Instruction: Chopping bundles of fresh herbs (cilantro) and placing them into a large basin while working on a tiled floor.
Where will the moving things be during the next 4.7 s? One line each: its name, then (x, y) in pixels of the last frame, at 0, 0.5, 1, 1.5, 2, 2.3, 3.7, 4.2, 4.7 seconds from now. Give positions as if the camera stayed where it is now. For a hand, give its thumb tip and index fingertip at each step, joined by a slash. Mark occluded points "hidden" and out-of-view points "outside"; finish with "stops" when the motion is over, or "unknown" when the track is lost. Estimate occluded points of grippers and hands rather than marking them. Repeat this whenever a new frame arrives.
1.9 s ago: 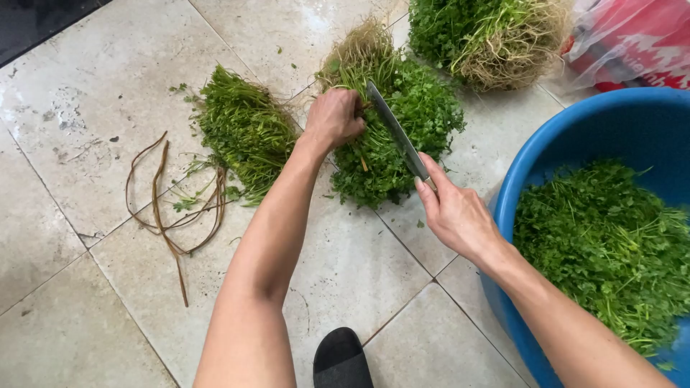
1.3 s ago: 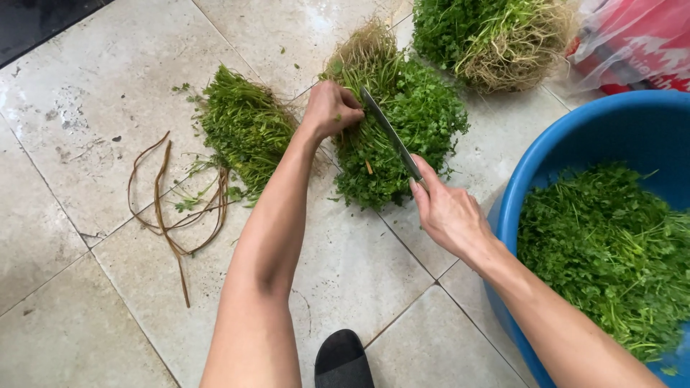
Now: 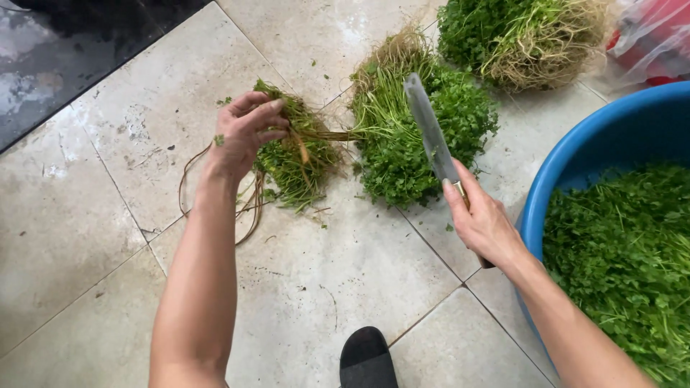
kitchen knife with wooden handle: (440, 154) (405, 165) (407, 163) (366, 161) outside outside outside hidden hidden
knotted brown straw tie: (307, 136) (146, 68) (130, 80) (196, 154) (234, 177) stops
left hand: (278, 104)/(276, 98) (27, 14)/(27, 31) (7, 112)/(20, 113) (257, 162)/(249, 165) (348, 176)/(325, 151) (319, 193)/(306, 174) (348, 167)/(349, 162) (388, 145)/(382, 143) (397, 129)/(388, 133)
right hand: (447, 186)/(456, 155) (417, 193)/(420, 168) (416, 193)/(422, 169) (380, 205)/(391, 174) outside outside unknown

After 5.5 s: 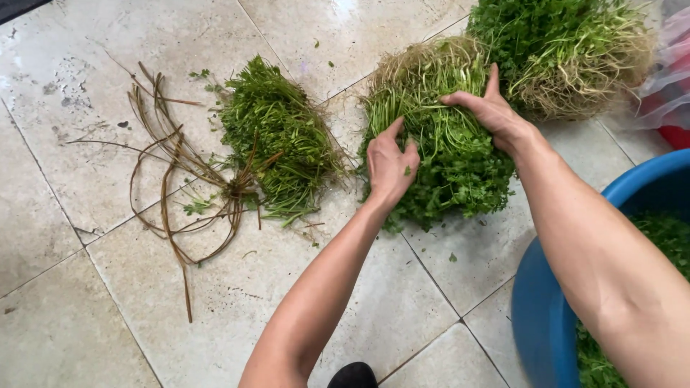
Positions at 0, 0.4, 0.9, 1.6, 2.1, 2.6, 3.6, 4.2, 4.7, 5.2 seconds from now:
large bundle of rooted cilantro: (438, 131) (440, 132) (411, 135) (405, 140) (395, 143) (380, 140) (376, 148) (376, 150) (381, 152) (383, 150)
handful bunch of rooted cilantro: hidden hidden (477, 129) (477, 133) (476, 134) (470, 128) (477, 142) (483, 146) stops
left hand: (409, 144)/(398, 118) (422, 141)/(422, 118) (408, 140)/(404, 121) (406, 142)/(401, 134) (402, 136)/(399, 127) (431, 132)/(428, 113) (408, 136)/(414, 141) (413, 146)/(421, 116) (417, 140)/(410, 141) (427, 140)/(432, 120)
right hand: (444, 105)/(506, 68) (429, 109)/(501, 67) (469, 95)/(473, 94) (475, 103)/(476, 100) (476, 101)/(475, 104) (459, 98)/(468, 91) (460, 121)/(456, 124) (465, 121)/(461, 122) (476, 123)/(465, 126) (473, 127)/(465, 129)

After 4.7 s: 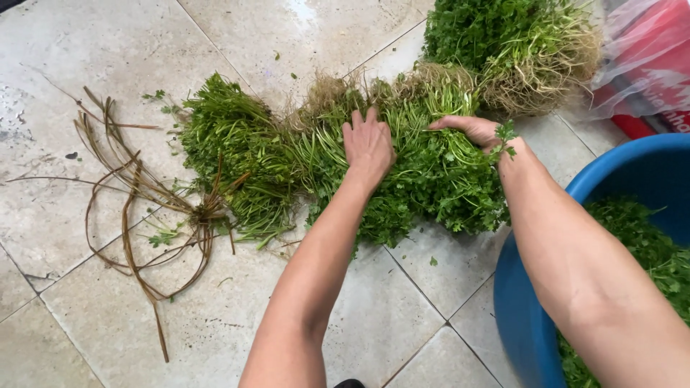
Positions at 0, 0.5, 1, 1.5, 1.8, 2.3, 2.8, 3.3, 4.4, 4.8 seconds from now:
handful bunch of rooted cilantro: (451, 149) (450, 150) (446, 148) (442, 145) (445, 144) (442, 144) (434, 145) (429, 150) (439, 151) (483, 131)
left hand: (382, 145)/(375, 146) (392, 145)/(395, 124) (384, 148)/(387, 115) (387, 130)/(381, 127) (407, 118)/(387, 116) (423, 117)/(417, 98) (402, 122)/(403, 101) (401, 126)/(394, 103) (394, 101)/(390, 108) (391, 96)/(395, 113)
right hand: (439, 125)/(428, 127) (436, 130)/(429, 131) (436, 139)/(428, 137) (444, 131)/(435, 133) (453, 126)/(440, 128) (452, 121)/(438, 118) (427, 130)/(415, 127) (409, 145)/(402, 134) (447, 132)/(434, 129) (505, 119)/(483, 118)

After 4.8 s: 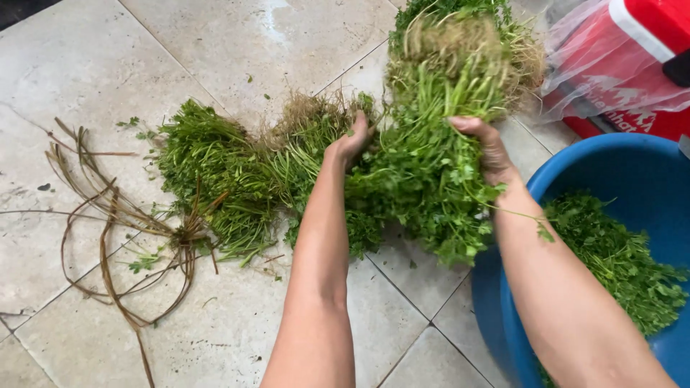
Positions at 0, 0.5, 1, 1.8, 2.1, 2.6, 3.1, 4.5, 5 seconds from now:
handful bunch of rooted cilantro: (444, 135) (596, 148) (611, 203) (606, 222) (580, 220) (581, 227) (407, 262) (257, 260) (268, 262)
left hand: (361, 111)/(368, 126) (364, 114)/(373, 124) (467, 100)/(443, 120) (555, 224)/(558, 196) (520, 170)/(515, 160) (577, 241)/(552, 216) (383, 263)/(395, 227) (215, 266)/(255, 253) (239, 271)/(276, 262)
right hand: (461, 122)/(443, 123) (530, 151)/(505, 146) (536, 201)/(516, 193) (581, 212)/(551, 204) (607, 218)/(571, 209) (586, 235)/(599, 129) (431, 326)/(436, 157) (302, 329)/(271, 198) (327, 229)/(320, 204)

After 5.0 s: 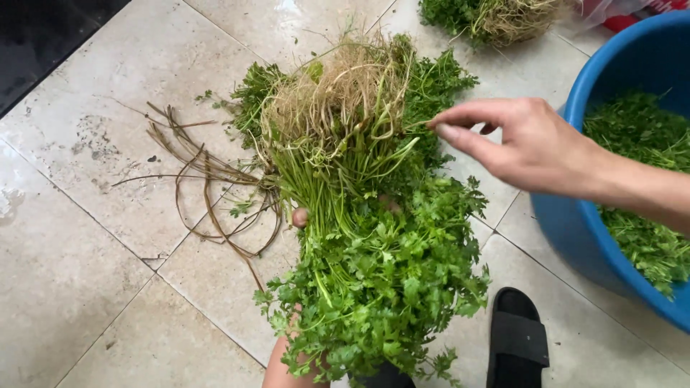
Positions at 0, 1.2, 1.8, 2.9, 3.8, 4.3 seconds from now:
handful bunch of rooted cilantro: (356, 210) (410, 215) (426, 207) (397, 213) (426, 216) (429, 215)
left hand: (333, 217)/(361, 212) (382, 208)/(403, 204) (390, 200)/(412, 199) (375, 218)/(393, 210) (415, 212)/(416, 206) (418, 219)/(422, 211)
right hand: (447, 144)/(433, 130) (477, 159)/(468, 146) (449, 206)/(446, 155) (488, 160)/(459, 140) (456, 202)/(440, 183) (455, 217)/(442, 185)

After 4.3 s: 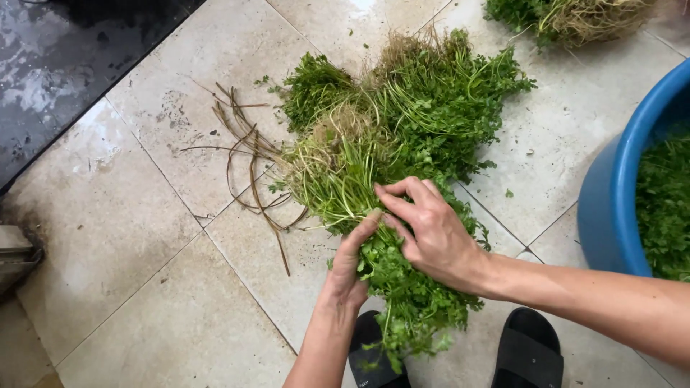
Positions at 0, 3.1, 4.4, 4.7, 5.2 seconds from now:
handful bunch of rooted cilantro: (375, 216) (239, 164) (245, 162) (245, 159) (259, 160)
left hand: (369, 219)/(383, 210) (225, 174)/(240, 175) (237, 164)/(230, 139) (251, 168)/(219, 146) (261, 168)/(246, 170)

